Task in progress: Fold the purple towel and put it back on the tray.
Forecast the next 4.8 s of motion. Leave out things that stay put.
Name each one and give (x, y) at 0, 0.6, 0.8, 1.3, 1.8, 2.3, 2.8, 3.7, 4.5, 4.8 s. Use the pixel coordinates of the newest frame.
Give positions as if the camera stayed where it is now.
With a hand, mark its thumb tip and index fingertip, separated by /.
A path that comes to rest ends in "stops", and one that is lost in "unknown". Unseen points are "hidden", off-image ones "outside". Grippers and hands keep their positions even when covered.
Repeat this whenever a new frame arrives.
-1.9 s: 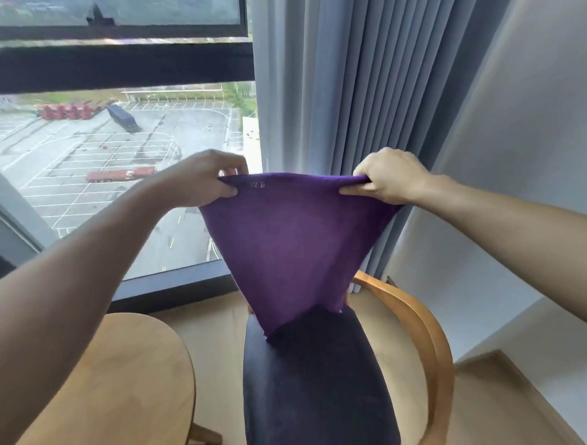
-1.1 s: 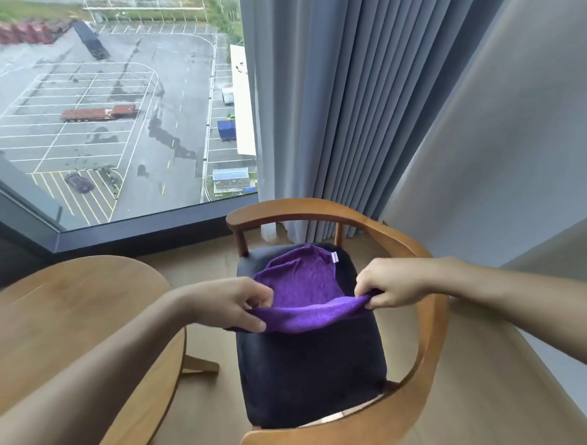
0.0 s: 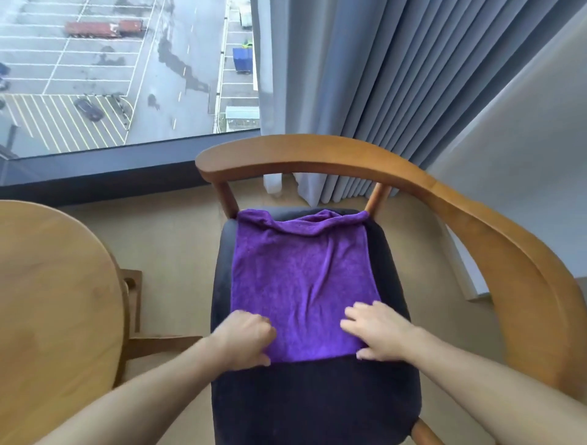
purple towel: (303, 284) (302, 282) (303, 275) (314, 206) (321, 183) (313, 296) (316, 312) (306, 283) (345, 257) (350, 280)
left hand: (268, 356)/(263, 339) (254, 338)/(262, 337) (255, 320)/(260, 315) (227, 171)/(231, 163) (216, 104)/(222, 94) (248, 347)/(250, 342) (255, 317)/(254, 311) (252, 292)/(233, 304) (389, 274)/(370, 280) (324, 259)/(308, 245)
right hand: (357, 354)/(354, 331) (362, 322)/(355, 326) (363, 311)/(362, 312) (393, 172)/(407, 169) (416, 108)/(431, 104) (392, 337)/(403, 325) (383, 312)/(388, 310) (363, 336)/(361, 301) (398, 270)/(383, 278) (370, 282)/(389, 289)

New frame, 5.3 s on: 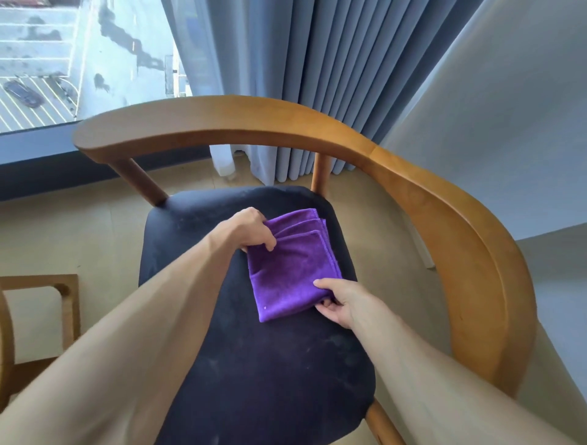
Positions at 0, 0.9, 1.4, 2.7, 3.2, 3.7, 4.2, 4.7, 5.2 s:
purple towel: (293, 265) (264, 260) hidden hidden hidden hidden hidden hidden hidden
left hand: (270, 248)/(265, 242) (227, 254)/(235, 238) unknown
right hand: (310, 287)/(319, 285) (297, 227)/(298, 216) unknown

